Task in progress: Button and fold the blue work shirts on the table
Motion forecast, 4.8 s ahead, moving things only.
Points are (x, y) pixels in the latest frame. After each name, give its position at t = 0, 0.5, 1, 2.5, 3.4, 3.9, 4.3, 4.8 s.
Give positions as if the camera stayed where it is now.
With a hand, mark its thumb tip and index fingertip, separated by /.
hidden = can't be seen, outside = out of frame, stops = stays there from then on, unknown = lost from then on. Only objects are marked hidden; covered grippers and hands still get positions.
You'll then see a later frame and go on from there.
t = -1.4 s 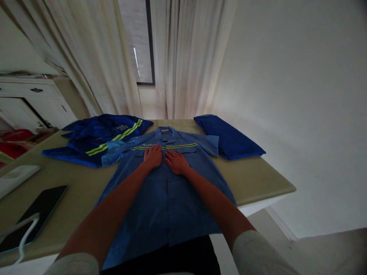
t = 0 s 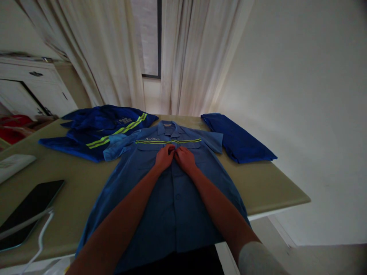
left hand: (172, 151)/(175, 148) (172, 150)/(175, 146) (169, 154)/(173, 149) (174, 155)/(174, 151) (174, 156)/(173, 160) (173, 153)/(172, 158) (175, 152)/(173, 160) (183, 184)/(174, 183)
right hand: (174, 153)/(174, 153) (175, 151)/(174, 153) (174, 153)/(175, 154) (175, 150)/(176, 152) (174, 167)/(174, 167) (173, 162)/(175, 164) (174, 160)/(179, 161) (179, 194)/(178, 193)

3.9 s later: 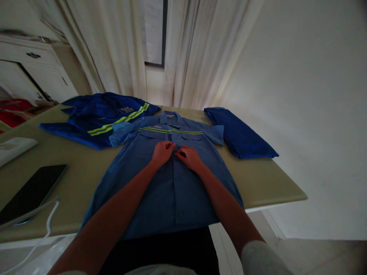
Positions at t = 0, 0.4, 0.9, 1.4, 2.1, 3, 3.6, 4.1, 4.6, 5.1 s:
left hand: (175, 144)/(174, 149) (177, 144)/(175, 151) (184, 175)/(175, 173) (189, 167)/(181, 168) (188, 164)/(180, 165) (193, 165)/(183, 165) (191, 182)/(181, 180) (187, 197)/(178, 196) (191, 188)/(186, 191) (190, 191)/(186, 197)
right hand: (174, 154)/(176, 156) (176, 151)/(180, 153) (179, 184)/(178, 183) (183, 176)/(183, 178) (182, 177)/(181, 178) (184, 175)/(184, 177) (179, 225)/(182, 216) (180, 213)/(181, 210) (188, 205)/(185, 205) (189, 201)/(187, 203)

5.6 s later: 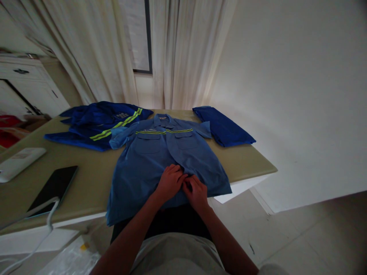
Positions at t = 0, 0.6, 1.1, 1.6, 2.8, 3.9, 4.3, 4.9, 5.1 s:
left hand: (185, 174)/(183, 180) (185, 174)/(181, 182) (194, 194)/(187, 193) (177, 203)/(184, 196) (167, 199)/(175, 192) (176, 204)/(181, 196) (170, 172)/(171, 167) (161, 167)/(158, 156) (160, 167)/(158, 157)

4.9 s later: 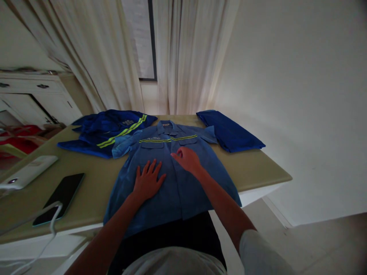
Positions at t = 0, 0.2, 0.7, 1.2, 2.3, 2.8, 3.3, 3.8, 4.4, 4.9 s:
left hand: (164, 174)/(162, 162) (163, 175)/(161, 163) (173, 151)/(173, 150) (173, 151)/(174, 149) (171, 149)/(173, 149) (171, 149)/(172, 148) (170, 150)/(172, 146) (171, 150)/(171, 146) (172, 149)/(174, 146) (173, 149)/(174, 147)
right hand: (172, 155)/(177, 155) (168, 151)/(172, 147) (176, 149)/(176, 149) (177, 147)/(176, 149) (177, 145)/(175, 151) (175, 148)/(174, 148) (175, 150)/(173, 149) (174, 151)/(174, 150) (174, 149)/(175, 148) (175, 147)/(176, 148)

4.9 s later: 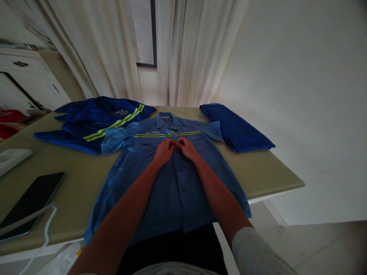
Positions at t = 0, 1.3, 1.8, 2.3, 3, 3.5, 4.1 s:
left hand: (173, 146)/(175, 144) (172, 146)/(174, 145) (170, 147)/(170, 140) (166, 147)/(172, 144) (176, 160)/(177, 160) (174, 159)/(177, 159) (174, 158)/(176, 158)
right hand: (176, 144)/(177, 144) (175, 147)/(175, 144) (175, 144)/(175, 142) (175, 157)/(177, 156) (182, 152)/(180, 151) (180, 158)/(178, 154) (179, 156)/(179, 156)

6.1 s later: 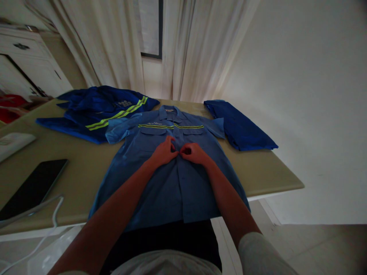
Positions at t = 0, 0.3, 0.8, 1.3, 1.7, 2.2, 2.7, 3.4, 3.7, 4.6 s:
left hand: (177, 153)/(176, 142) (178, 156)/(177, 153) (178, 156)/(177, 156) (177, 157)/(178, 155) (177, 156)/(176, 157) (177, 157)/(177, 154) (177, 157)/(177, 155) (178, 156)/(178, 154) (178, 155)/(178, 154) (179, 155)/(176, 156)

